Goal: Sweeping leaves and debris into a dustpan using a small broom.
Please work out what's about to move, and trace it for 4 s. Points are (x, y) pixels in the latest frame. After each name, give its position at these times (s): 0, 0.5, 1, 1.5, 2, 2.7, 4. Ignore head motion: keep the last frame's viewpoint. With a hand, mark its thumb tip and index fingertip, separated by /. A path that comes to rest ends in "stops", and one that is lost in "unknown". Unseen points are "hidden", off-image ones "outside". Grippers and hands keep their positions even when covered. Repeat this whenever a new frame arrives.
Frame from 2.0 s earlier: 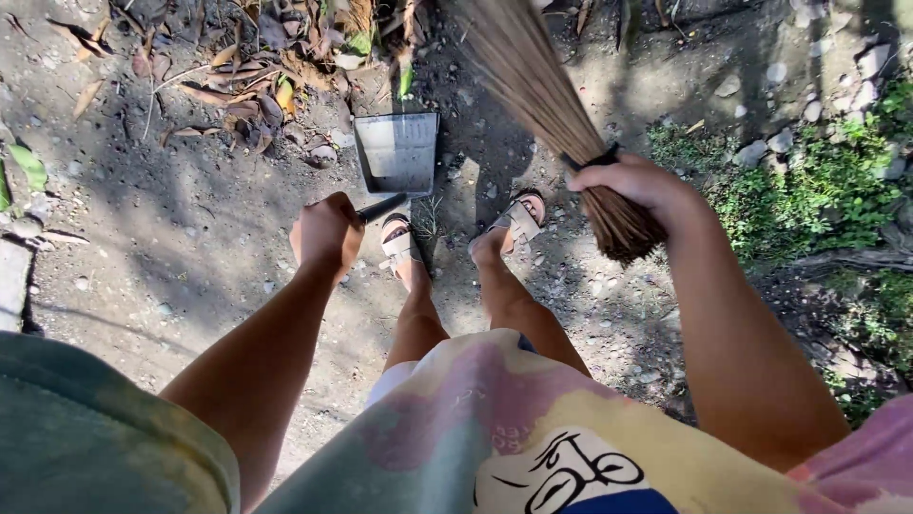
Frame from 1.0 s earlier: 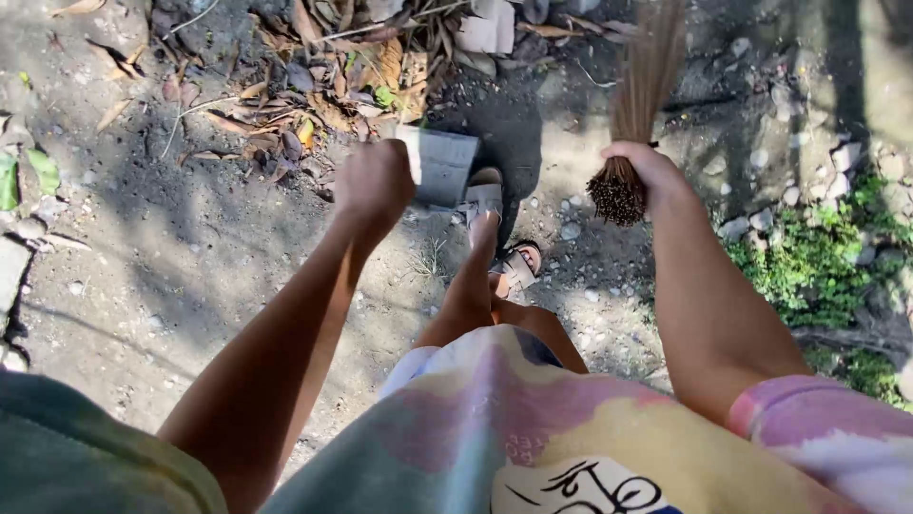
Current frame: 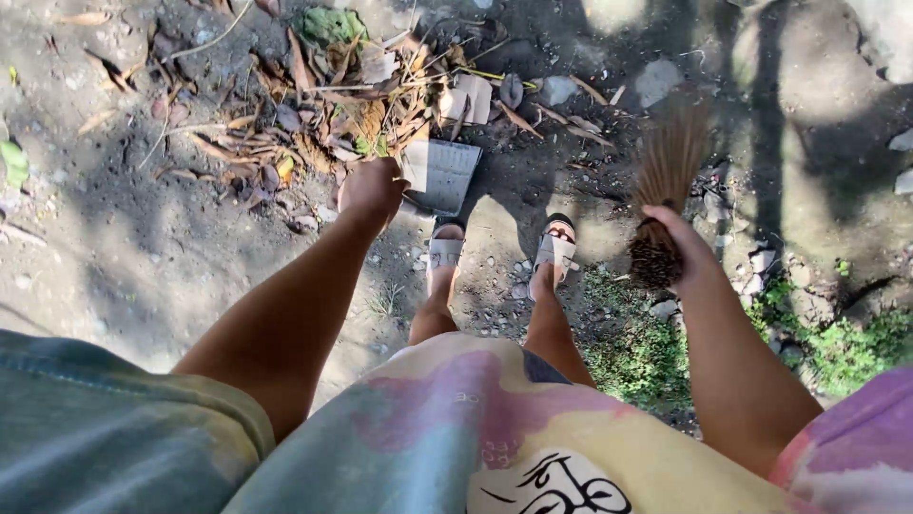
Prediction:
stick broom: (666, 193) (574, 163) (709, 130) (619, 136) (717, 147) (776, 154) (643, 132)
gray long-handled dustpan: (439, 177) (449, 201) (439, 210) (433, 204) (437, 196) (439, 205) (426, 213)
left hand: (397, 179)/(394, 180) (428, 267)/(422, 266) (439, 249)/(422, 251) (407, 247)/(396, 250) (458, 244)/(455, 247) (448, 243)/(442, 245) (401, 255)/(392, 261)
right hand: (647, 208)/(638, 226) (563, 185)/(566, 196) (687, 162)/(695, 172) (662, 195)/(667, 195) (695, 167)/(699, 181) (748, 195)/(762, 208) (667, 194)/(673, 191)

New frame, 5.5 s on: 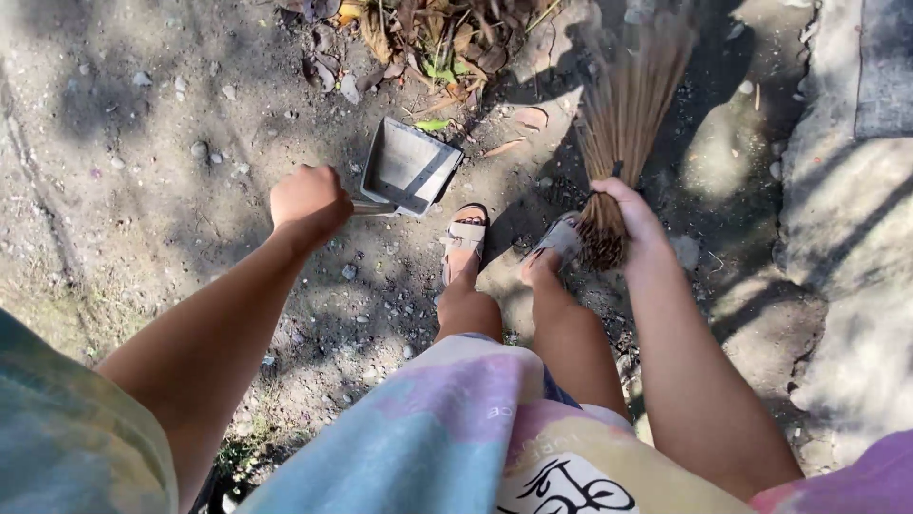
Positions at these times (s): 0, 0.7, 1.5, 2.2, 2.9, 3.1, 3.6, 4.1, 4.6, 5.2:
stick broom: (622, 143) (704, 125) (592, 118) (548, 223) (562, 138) (514, 90) (505, 137) (426, 61) (465, 175) outside
gray long-handled dustpan: (409, 168) (419, 155) (433, 219) (397, 274) (364, 290) (317, 241) (222, 173) (225, 150) (219, 145) (200, 152)
pile of dry leaves and twigs: (428, 36) (428, 36) (428, 36) (428, 36) (428, 36) (428, 36) (428, 36) outside outside outside
wilted green leafy stalk: hidden hidden hidden hidden hidden hidden hidden hidden (369, 17) outside
left hand: (337, 197)/(329, 193) (389, 217)/(379, 221) (391, 306)/(385, 295) (401, 307)/(390, 302) (349, 314)/(340, 311) (304, 271)/(294, 269) (223, 201)/(222, 193) (227, 203)/(226, 195) (217, 203)/(217, 190) (207, 206)/(209, 194)
right hand: (595, 182)/(589, 197) (690, 137)/(688, 151) (626, 146)/(616, 175) (629, 254)/(600, 258) (588, 137)/(583, 158) (540, 82)/(528, 123) (539, 112)/(509, 131) (483, 58)/(467, 66) (499, 127)/(476, 140) (483, 17)/(466, 49)

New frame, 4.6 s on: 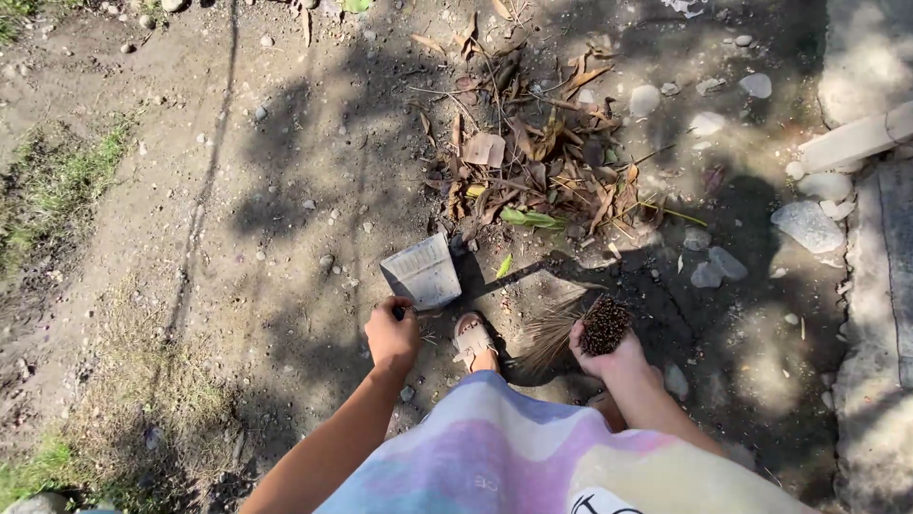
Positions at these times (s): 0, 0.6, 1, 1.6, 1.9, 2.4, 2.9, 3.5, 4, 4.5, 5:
stick broom: (575, 334) (597, 195) (640, 307) (704, 199) (686, 268) (758, 160) (773, 174) outside outside outside outside
gray long-handled dustpan: (422, 274) (407, 275) (434, 262) (476, 245) (501, 236) (551, 195) (608, 178) (737, 162) (796, 180) (869, 171) (853, 197)
pile of dry leaves and twigs: (528, 157) (502, 130) (535, 130) stops
wilted green leafy stalk: (532, 218) (587, 57) (638, 59) stops
left hand: (407, 311)/(407, 302) (398, 311)/(399, 303) (416, 308)/(415, 299) (474, 284)/(457, 285) (479, 267)/(461, 278) (524, 231)/(504, 225) (548, 204)/(536, 190) (715, 136)/(698, 139) (821, 173)/(807, 184) (815, 187)/(809, 194) (813, 197)/(803, 183)
right hand: (608, 307)/(589, 312) (621, 242)/(602, 255) (682, 287)/(663, 284) (716, 224)/(694, 232) (712, 233)/(692, 237) (755, 190)/(736, 199) (799, 234)/(769, 243) outside/(898, 308) outside outside outside

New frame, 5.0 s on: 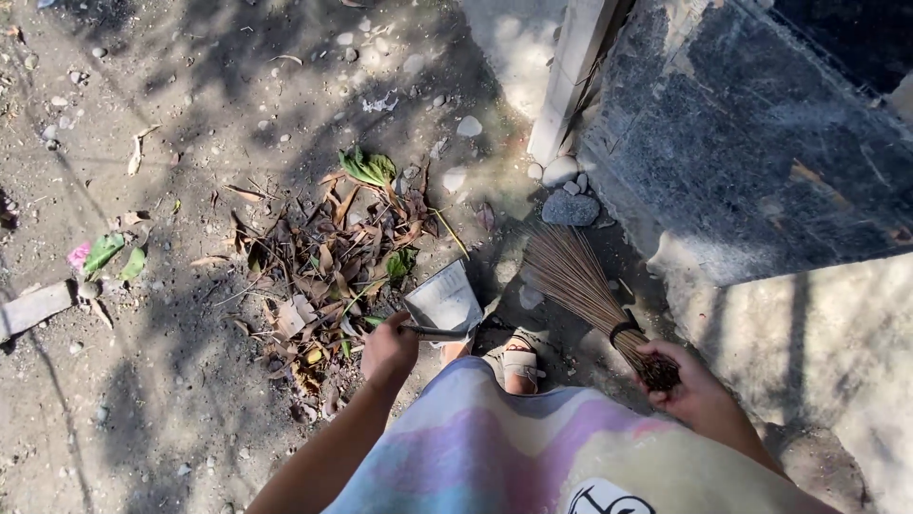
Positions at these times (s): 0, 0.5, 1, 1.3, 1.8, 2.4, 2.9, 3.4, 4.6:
stick broom: (596, 300) (546, 281) (579, 298) (501, 266) (469, 262) (441, 210) (441, 209) (333, 173) (258, 169)
gray long-handled dustpan: (444, 301) (421, 321) (391, 356) (390, 371) (358, 370) (326, 328) (324, 321) (313, 321) (307, 351)
pile of dry leaves and twigs: (328, 278) (328, 278) (328, 278) (328, 278) (328, 278) (328, 278) (328, 278) (295, 266) (297, 263)
wilted green leafy stalk: (368, 168) (368, 168) (368, 168) (368, 168) (368, 168) (368, 168) (368, 168) (324, 152) (288, 179)
left hand: (407, 333)/(407, 314) (382, 375)/(371, 352) (352, 410)/(331, 400) (343, 430)/(324, 430) (329, 423)/(316, 426) (321, 373)/(314, 375) (329, 376)/(330, 385) (299, 384)/(300, 397) (309, 423)/(321, 429)
right hand: (642, 349)/(637, 363) (591, 307)/(591, 321) (569, 283)/(573, 294) (579, 293)/(579, 300) (463, 249)/(468, 257) (434, 196)/(434, 204) (471, 226)/(472, 248) (374, 169)/(370, 181) (308, 193)/(319, 203)

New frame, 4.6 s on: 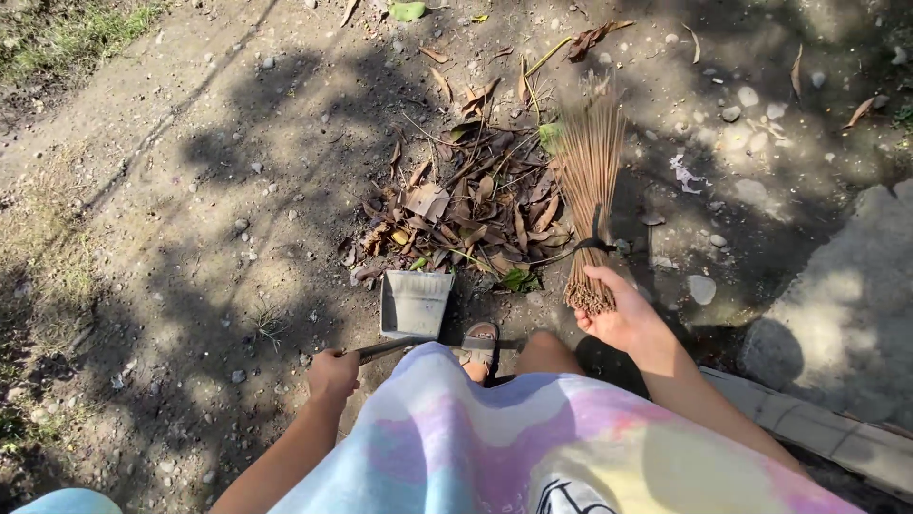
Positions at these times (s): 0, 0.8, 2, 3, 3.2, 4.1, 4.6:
stick broom: (592, 200) (548, 309) (625, 189) (458, 274) (467, 240) (438, 267) (441, 213)
gray long-handled dustpan: (415, 306) (452, 428) (465, 380) (387, 419) (373, 395) (314, 407) (302, 409)
pile of dry leaves and twigs: (471, 200) (471, 200) (494, 187) (478, 197) (461, 195) (456, 169) (458, 159)
wilted green leafy stalk: (552, 137) (552, 137) outside hidden hidden outside outside
tan cardboard scrap: (427, 201) (427, 201) (427, 201) (427, 201) (438, 126) hidden hidden
left hand: (353, 355)/(352, 363) (447, 508)/outside (477, 464)/(466, 468) (392, 464)/(382, 470) (378, 465)/(372, 469) (328, 450)/(322, 459) (311, 441)/(306, 450)
right hand: (589, 268)/(580, 280) (555, 287)/(553, 295) (619, 255)/(615, 260) (466, 273)/(466, 283) (445, 302)/(443, 309) (443, 299)/(449, 314) (418, 267)/(423, 278)

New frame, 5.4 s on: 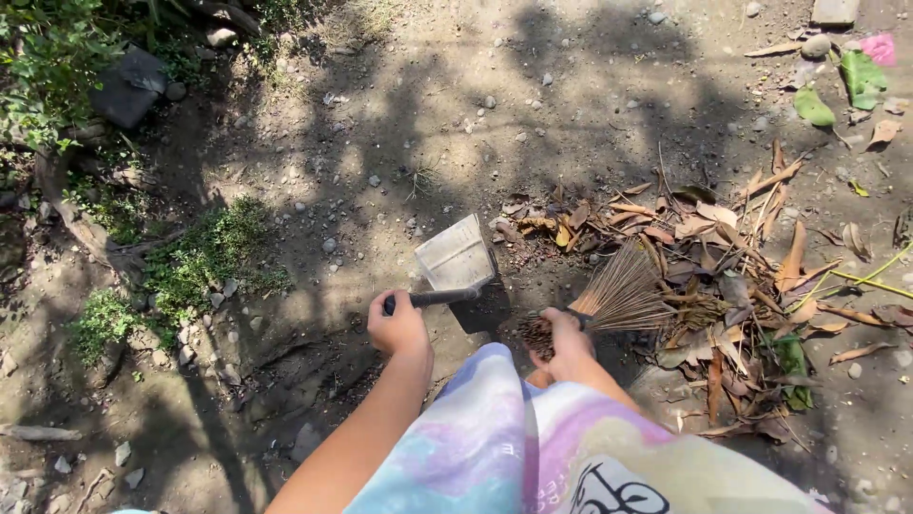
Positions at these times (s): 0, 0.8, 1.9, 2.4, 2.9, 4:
stick broom: (602, 300) (595, 254) (502, 205) (539, 203) (515, 206) (599, 142)
gray long-handled dustpan: (455, 258) (386, 248) (429, 195) (427, 204) (434, 198) (449, 178)
pile of dry leaves and twigs: (706, 286) (691, 272) (659, 236) (659, 236) (659, 236) (688, 196)
left hand: (405, 290)/(397, 289) (363, 272)/(355, 273) (388, 205)/(382, 200) (410, 193)/(408, 192) (409, 208)/(409, 212) (430, 224)/(427, 225)
right hand: (548, 311)/(552, 317) (566, 261)/(573, 266) (488, 202)/(483, 213) (531, 208)/(526, 216) (548, 204)/(533, 211) (545, 151)/(542, 162)

